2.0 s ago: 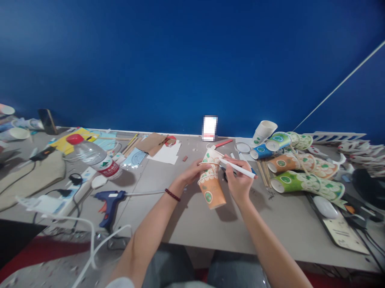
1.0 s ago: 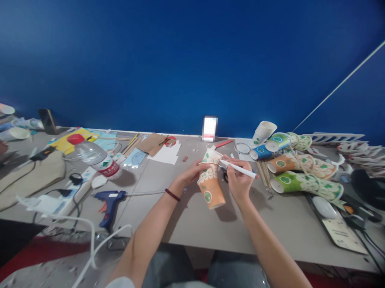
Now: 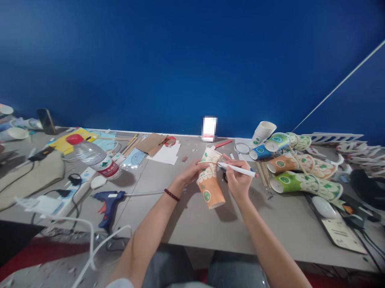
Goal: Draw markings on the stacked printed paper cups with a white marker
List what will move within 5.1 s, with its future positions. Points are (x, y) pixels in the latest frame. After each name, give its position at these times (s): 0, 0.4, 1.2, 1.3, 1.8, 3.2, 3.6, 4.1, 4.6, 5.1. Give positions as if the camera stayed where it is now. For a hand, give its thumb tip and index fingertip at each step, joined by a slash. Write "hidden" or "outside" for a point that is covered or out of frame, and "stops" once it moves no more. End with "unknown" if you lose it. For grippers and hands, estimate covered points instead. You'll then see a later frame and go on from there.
right hand: (227, 165)/(230, 167) (226, 166)/(229, 166) (221, 169)/(222, 169) (221, 168)/(222, 168) (221, 168)/(223, 167) (224, 165)/(227, 165) stops

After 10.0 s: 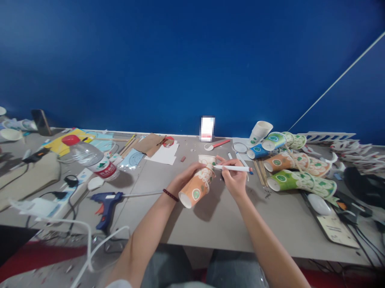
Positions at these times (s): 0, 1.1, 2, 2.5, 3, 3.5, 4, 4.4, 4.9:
left hand: (206, 166)/(212, 171) (208, 167)/(209, 166) stops
right hand: (222, 167)/(225, 167) (219, 167)/(220, 167) (217, 167)/(217, 166) (217, 167)/(217, 166) (219, 166)/(218, 165) (220, 166)/(221, 165) stops

